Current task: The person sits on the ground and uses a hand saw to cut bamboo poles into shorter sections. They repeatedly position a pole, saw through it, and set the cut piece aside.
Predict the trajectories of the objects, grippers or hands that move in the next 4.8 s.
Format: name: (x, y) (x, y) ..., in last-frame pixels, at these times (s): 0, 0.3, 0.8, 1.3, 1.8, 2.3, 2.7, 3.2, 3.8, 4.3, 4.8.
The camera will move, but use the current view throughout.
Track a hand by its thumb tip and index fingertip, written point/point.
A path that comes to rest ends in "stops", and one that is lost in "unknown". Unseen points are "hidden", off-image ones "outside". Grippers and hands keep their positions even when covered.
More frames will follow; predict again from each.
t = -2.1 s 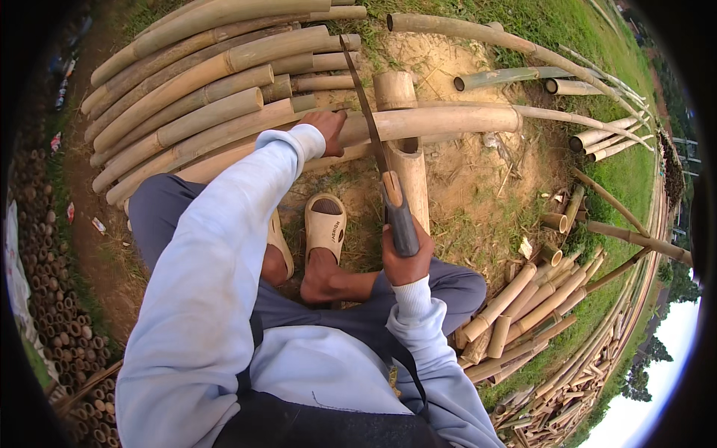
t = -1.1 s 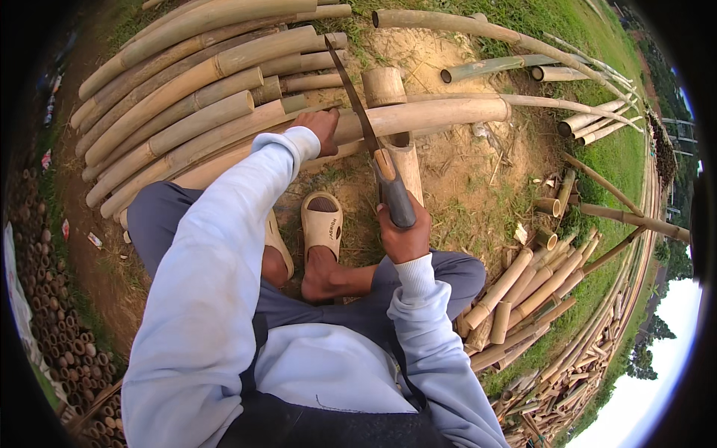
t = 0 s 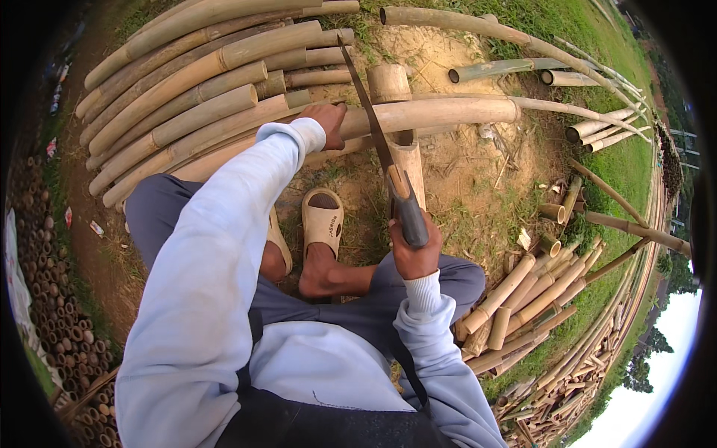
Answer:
hand saw: (380, 143) (395, 198) (387, 185) (374, 128) (377, 141) (388, 195) (393, 208) (387, 186) (395, 214) (387, 196) (382, 168)
right hand: (395, 225)/(401, 218) (412, 291)/(418, 286) (400, 276)/(407, 264) (382, 214)/(389, 206) (388, 221)/(395, 211) (403, 277)/(407, 265) (408, 294)/(411, 281) (401, 267)/(406, 258) (409, 300)/(414, 289) (399, 279)/(405, 268) (393, 239)/(399, 230)

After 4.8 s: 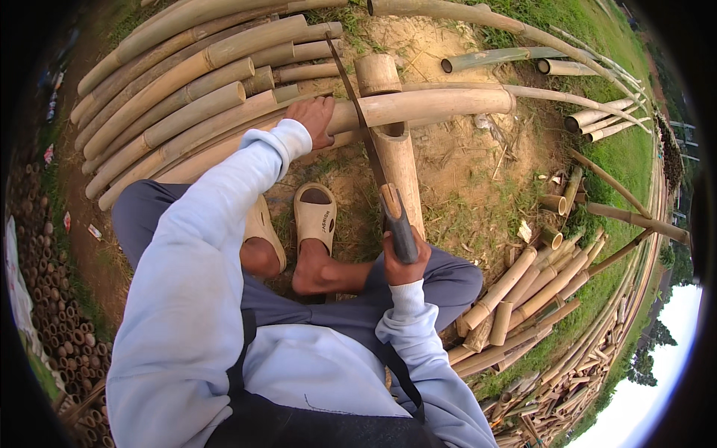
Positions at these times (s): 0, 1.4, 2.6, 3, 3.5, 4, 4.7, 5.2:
hand saw: (374, 159) (380, 184) (382, 167) (538, 215) (509, 230) (489, 225) stops
thick tan bamboo pole: (334, 118) (331, 120) (262, 125) (261, 157) (262, 189) (263, 182) (243, 175) outside
left hand: (328, 138)/(324, 109) (327, 142)/(322, 118) (321, 124)/(316, 96) (331, 156)/(332, 128) (218, 69)/(214, 46) (193, 223)/(185, 216) (192, 202)/(183, 183) (159, 63)/(151, 29)
right hand: (387, 232)/(393, 222) (390, 272)/(395, 266) (387, 250)/(394, 240) (501, 286)/(510, 282) (480, 269)/(490, 262) (357, 170)/(374, 141) (365, 143)/(367, 138) outside

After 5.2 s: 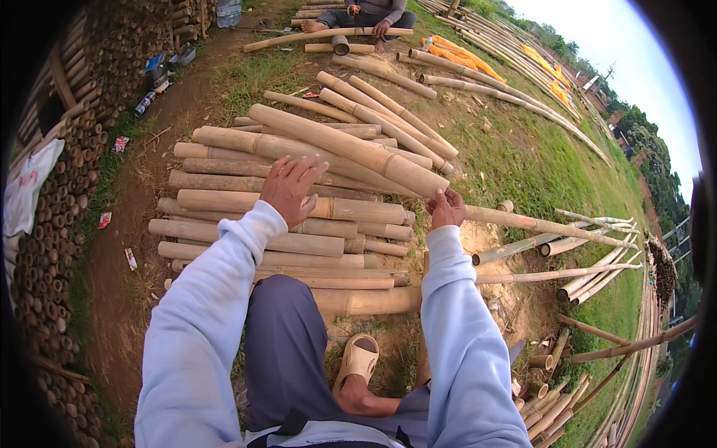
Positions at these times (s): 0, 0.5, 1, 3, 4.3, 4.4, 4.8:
thick tan bamboo pole: (353, 148) (392, 117) stops
short tan bamboo section: (461, 305) (461, 305) (461, 305) outside outside stops
long tapering bamboo pole: (543, 225) (543, 225) (543, 225) (543, 225) (543, 225) (543, 225) (530, 218)
left hand: (310, 195)/(321, 164) (240, 299)/(246, 296) (314, 316)/(308, 284) (297, 222)/(295, 227) (351, 284)/(353, 271) (381, 252)/(375, 246) (441, 219)/(440, 200)
right hand: (437, 189)/(440, 187) (461, 221)/(464, 211) (461, 362)/(464, 353) outside (453, 358)/(462, 354) (442, 334)/(456, 328) (423, 311)/(453, 310)

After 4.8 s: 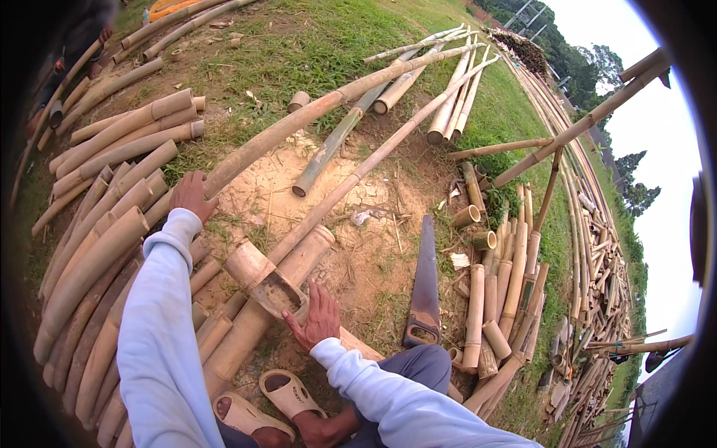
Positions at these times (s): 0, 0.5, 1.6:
long tapering bamboo pole: (327, 103) (348, 102) (416, 137)
left hand: (219, 200)/(204, 181) (237, 196)/(228, 178) (318, 234)/(299, 203)
right hand: (286, 312)/(317, 281) (285, 318)/(316, 284) (302, 312)/(329, 283)

